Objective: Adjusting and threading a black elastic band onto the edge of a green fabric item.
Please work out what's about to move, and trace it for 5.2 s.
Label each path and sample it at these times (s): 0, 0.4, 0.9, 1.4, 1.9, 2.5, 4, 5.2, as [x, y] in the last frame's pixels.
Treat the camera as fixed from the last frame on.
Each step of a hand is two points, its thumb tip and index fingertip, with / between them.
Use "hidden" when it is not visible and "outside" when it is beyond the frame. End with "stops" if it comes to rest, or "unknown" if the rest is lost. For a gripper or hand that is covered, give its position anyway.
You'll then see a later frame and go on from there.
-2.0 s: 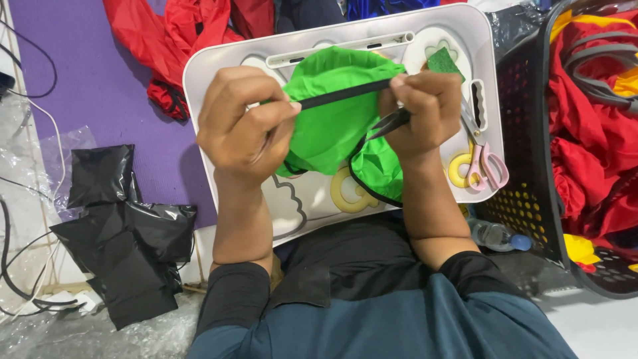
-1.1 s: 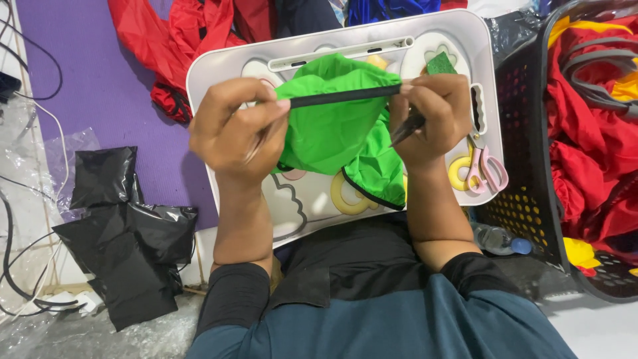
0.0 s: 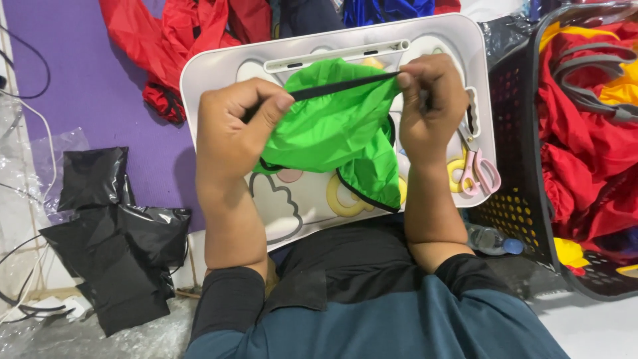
green fabric cover with black elastic edge: [334, 122] [330, 124] [343, 133] [344, 130] [343, 125] stops
black thread snips: [425, 100] [390, 100] [377, 141] [387, 133] [406, 128] [397, 127] [410, 127] [404, 141]
left hand: [288, 101]/[289, 109] [293, 100]/[300, 83] [333, 118]/[344, 101] [328, 107]/[327, 95] [301, 106]/[300, 99] [294, 104]/[292, 99] [296, 94]/[294, 94] [308, 114]/[304, 111]
right hand: [396, 72]/[402, 73] [374, 87]/[374, 81] [353, 114]/[362, 104] [369, 100]/[377, 93] [396, 87]/[403, 89] [386, 90]/[389, 87] [392, 84]/[398, 86] [369, 112]/[382, 94]

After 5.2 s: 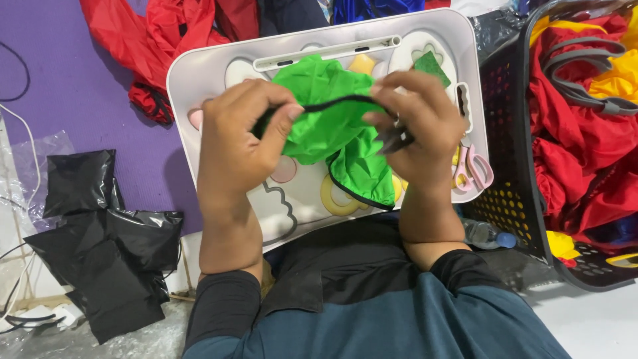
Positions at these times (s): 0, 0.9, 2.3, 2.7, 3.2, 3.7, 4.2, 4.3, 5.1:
green fabric cover with black elastic edge: [331, 125] [334, 128] [337, 128] [336, 132] [335, 133] [336, 132] [344, 135] stops
black thread snips: [396, 140] [380, 137] [418, 110] [394, 108] [360, 105] [406, 115] [392, 150] [393, 151] [400, 149]
left hand: [298, 113]/[294, 110] [319, 127]/[311, 119] [300, 113]/[305, 111] [305, 109]/[314, 107] [307, 104]/[316, 98] [301, 100]/[307, 101] [333, 142]/[324, 123] [332, 130]/[325, 120] [321, 116]/[320, 104]
right hand: [360, 110]/[373, 92] [368, 97]/[368, 90] [380, 96]/[381, 100] [363, 109]/[370, 81] [352, 117]/[360, 88] [385, 113]/[404, 99] [360, 116]/[371, 109] [359, 117]/[373, 112] [370, 110]/[383, 101]

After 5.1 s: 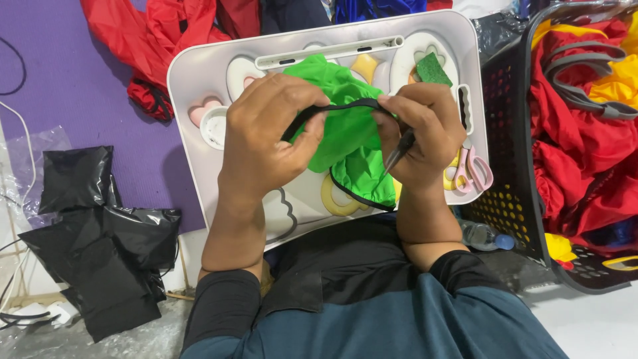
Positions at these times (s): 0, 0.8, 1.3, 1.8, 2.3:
black thread snips: [401, 149] [401, 143] [407, 138] [424, 113] [412, 104]
left hand: [322, 116]/[322, 103] [330, 120]/[328, 108] [320, 110]/[315, 91] [303, 108]/[303, 116] [314, 105]/[304, 102]
right hand: [371, 109]/[384, 100] [371, 106]/[380, 98] [369, 99]/[379, 89] [382, 106]/[378, 105] [375, 111]/[397, 75]

